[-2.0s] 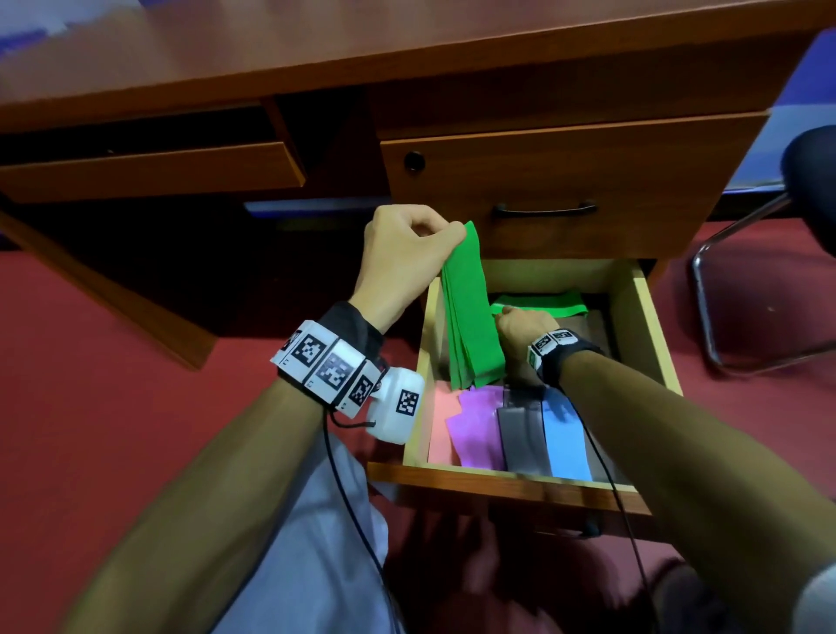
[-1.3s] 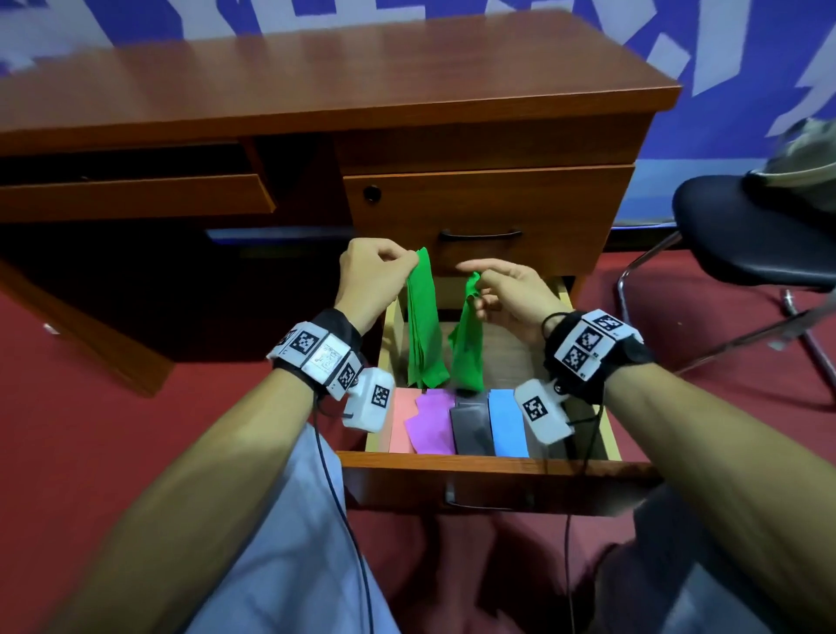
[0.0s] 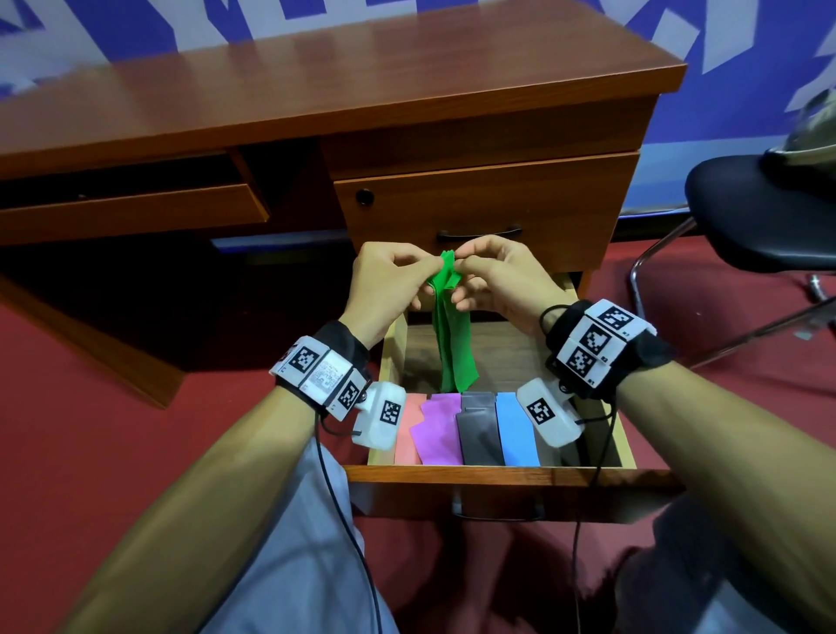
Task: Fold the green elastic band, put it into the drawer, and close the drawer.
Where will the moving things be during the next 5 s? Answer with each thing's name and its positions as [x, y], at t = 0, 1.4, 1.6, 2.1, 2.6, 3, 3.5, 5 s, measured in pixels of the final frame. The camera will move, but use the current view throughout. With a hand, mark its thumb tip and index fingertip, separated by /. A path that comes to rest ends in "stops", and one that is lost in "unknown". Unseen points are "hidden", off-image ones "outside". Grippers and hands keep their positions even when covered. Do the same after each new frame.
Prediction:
green elastic band bunch: [452, 323] [452, 334] [446, 322] [449, 275] [478, 255] [498, 261] [471, 317] [443, 342]
left hand: [439, 260]/[444, 268] [437, 271]/[442, 277] [432, 259]/[436, 265] [485, 289]/[478, 259] [461, 334]/[468, 335] [418, 335]/[431, 326] [422, 323]/[421, 316] [400, 309]/[425, 312]
right hand: [458, 266]/[456, 255] [462, 252]/[438, 275] [451, 276]/[447, 278] [455, 205]/[450, 208] [533, 160]/[529, 166] [563, 178]/[559, 181] [475, 264]/[473, 261] [437, 324]/[446, 322]

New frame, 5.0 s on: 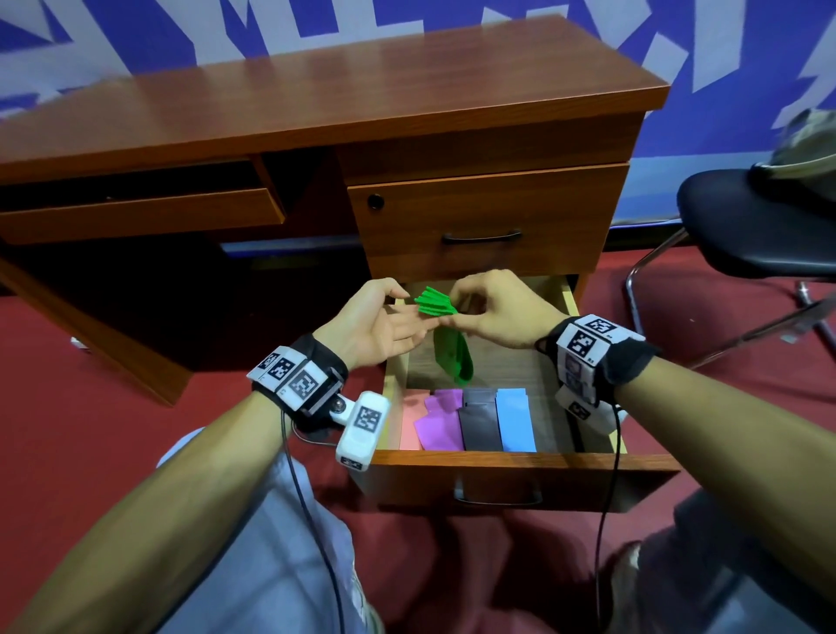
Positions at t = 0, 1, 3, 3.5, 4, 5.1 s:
green elastic band bunch: [448, 335] [523, 358] [553, 443] [569, 435] [569, 435] hidden
wooden drawer: [499, 395] [499, 395] [499, 395] [501, 400] [494, 394] [480, 311]
left hand: [408, 304]/[431, 308] [519, 400]/[515, 392] unknown
right hand: [442, 318]/[451, 317] [524, 318]/[524, 328] [532, 342]/[541, 357] [509, 448]/[497, 406] [537, 465]/[505, 396] [531, 258]/[483, 225]

